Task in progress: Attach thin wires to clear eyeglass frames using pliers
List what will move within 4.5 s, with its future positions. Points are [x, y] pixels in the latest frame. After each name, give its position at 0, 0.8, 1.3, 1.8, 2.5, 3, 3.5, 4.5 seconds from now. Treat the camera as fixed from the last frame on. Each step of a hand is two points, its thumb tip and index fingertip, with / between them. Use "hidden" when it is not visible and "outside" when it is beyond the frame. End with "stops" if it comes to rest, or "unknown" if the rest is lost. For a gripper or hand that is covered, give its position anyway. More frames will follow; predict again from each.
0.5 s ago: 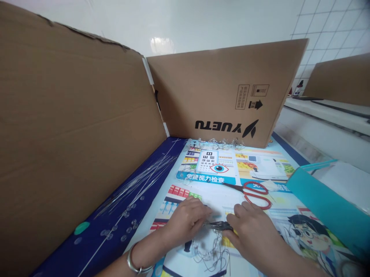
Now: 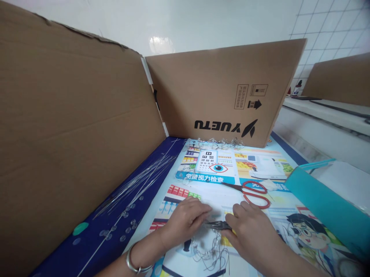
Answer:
yellow-handled needle-nose pliers: [223, 225] [222, 224] [222, 224] [222, 225] [222, 226] [222, 226] [224, 216] [224, 221]
clear eyeglass frame with thin wires: [205, 245] [204, 243] [204, 243] [204, 243] [205, 243] [205, 244] [205, 237] [206, 241]
left hand: [207, 214]/[213, 211] [207, 212]/[209, 214] [205, 212]/[208, 214] [206, 214]/[208, 218] [206, 216]/[208, 219] [205, 215]/[208, 220] [203, 211]/[205, 214] [208, 215]/[209, 218]
right hand: [226, 229]/[230, 227] [223, 227]/[227, 225] [223, 228]/[228, 225] [223, 230]/[227, 228] [223, 229]/[226, 230] [223, 230]/[227, 230] [226, 220]/[229, 217] [223, 226]/[228, 223]

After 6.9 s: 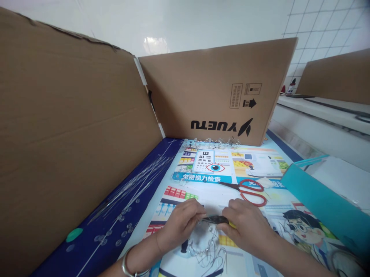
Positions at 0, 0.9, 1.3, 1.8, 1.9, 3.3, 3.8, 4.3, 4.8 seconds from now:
clear eyeglass frame with thin wires: [203, 239] [204, 238] [203, 243] [202, 245] [202, 245] [203, 245] [204, 220] [203, 216] [200, 221]
left hand: [203, 214]/[205, 218] [201, 218]/[203, 221] [202, 219]/[205, 221] [203, 218]/[205, 221] [203, 218]/[205, 221] [203, 218]/[204, 221] [193, 207]/[195, 213] [189, 204]/[193, 211] [196, 202]/[198, 206]

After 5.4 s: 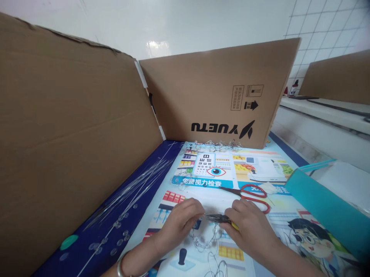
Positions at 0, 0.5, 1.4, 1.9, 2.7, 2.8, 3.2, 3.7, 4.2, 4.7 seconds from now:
yellow-handled needle-nose pliers: [224, 219] [224, 221] [221, 226] [221, 227] [221, 228] [220, 228] [220, 229] [220, 229] [220, 229] [223, 221]
clear eyeglass frame with thin wires: [204, 233] [205, 239] [203, 244] [203, 245] [203, 246] [203, 247] [202, 248] [202, 248] [202, 248] [202, 241]
left hand: [201, 213]/[206, 216] [198, 217]/[206, 219] [201, 220]/[206, 223] [202, 221]/[207, 225] [201, 223]/[206, 228] [201, 224]/[206, 229] [201, 223]/[206, 229] [201, 224]/[206, 229] [201, 224]/[206, 230] [196, 223]/[203, 226]
right hand: [225, 222]/[229, 221] [225, 225]/[229, 223] [222, 231]/[227, 228] [222, 231]/[227, 229] [222, 233]/[226, 230] [222, 233]/[226, 230] [222, 234]/[226, 232] [223, 233]/[226, 232] [222, 233]/[226, 232] [225, 223]/[231, 224]

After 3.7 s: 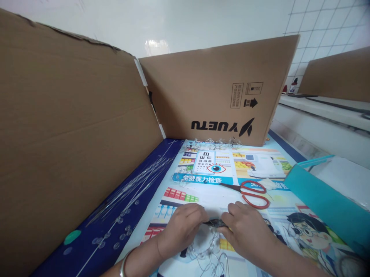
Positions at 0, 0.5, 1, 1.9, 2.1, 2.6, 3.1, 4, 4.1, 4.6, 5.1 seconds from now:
yellow-handled needle-nose pliers: [220, 223] [221, 223] [224, 215] [222, 219] [221, 221] [222, 220] [222, 217] [219, 224] stops
left hand: [201, 218]/[207, 223] [201, 218]/[206, 224] [197, 217]/[204, 220] [195, 221]/[203, 222] [197, 219]/[204, 220] [197, 216]/[204, 219] [197, 214]/[202, 217] [200, 216]/[203, 220] stops
right hand: [223, 227]/[227, 226] [222, 227]/[226, 225] [225, 217]/[231, 218] [224, 222]/[228, 221] [224, 222]/[227, 223] [224, 222]/[228, 222] [224, 220]/[228, 220] [220, 230]/[226, 227] stops

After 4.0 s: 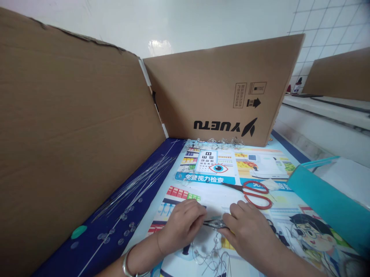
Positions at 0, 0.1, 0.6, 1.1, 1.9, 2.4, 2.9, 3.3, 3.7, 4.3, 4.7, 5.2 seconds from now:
yellow-handled needle-nose pliers: [221, 223] [222, 224] [221, 224] [221, 224] [221, 223] [225, 220] [228, 215] [226, 213] [222, 213] [224, 215] [226, 215] [215, 252]
clear eyeglass frame with thin wires: [206, 242] [206, 242] [206, 243] [206, 243] [206, 241] [202, 226] [204, 223] [205, 225] [205, 228] [204, 229] [205, 231] [205, 228]
left hand: [203, 215]/[206, 219] [203, 216]/[206, 219] [203, 216]/[206, 220] [202, 216]/[206, 220] [202, 214]/[206, 218] [196, 203]/[199, 205] [195, 204]/[198, 205] [198, 205]/[201, 207] stops
right hand: [223, 229]/[228, 226] [222, 228]/[228, 227] [222, 229]/[228, 227] [222, 230]/[227, 226] [222, 227]/[227, 225] [226, 223]/[230, 222] [229, 218]/[233, 217] [228, 216]/[233, 215] [223, 217]/[228, 214] [225, 218]/[229, 217] [225, 220]/[227, 215] [224, 248]/[208, 239]

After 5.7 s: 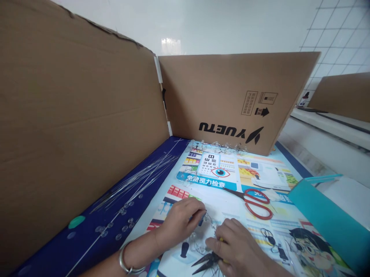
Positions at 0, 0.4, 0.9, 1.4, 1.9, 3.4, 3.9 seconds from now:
yellow-handled needle-nose pliers: [213, 257] [213, 258] [213, 256] [214, 256] [216, 255] [225, 223] [224, 223]
right hand: [219, 255]/[209, 245] [218, 257]/[211, 247] [218, 254]/[210, 246] [220, 254]/[212, 246] [223, 254]/[210, 243] [231, 223]/[225, 217] [231, 224]/[225, 217]

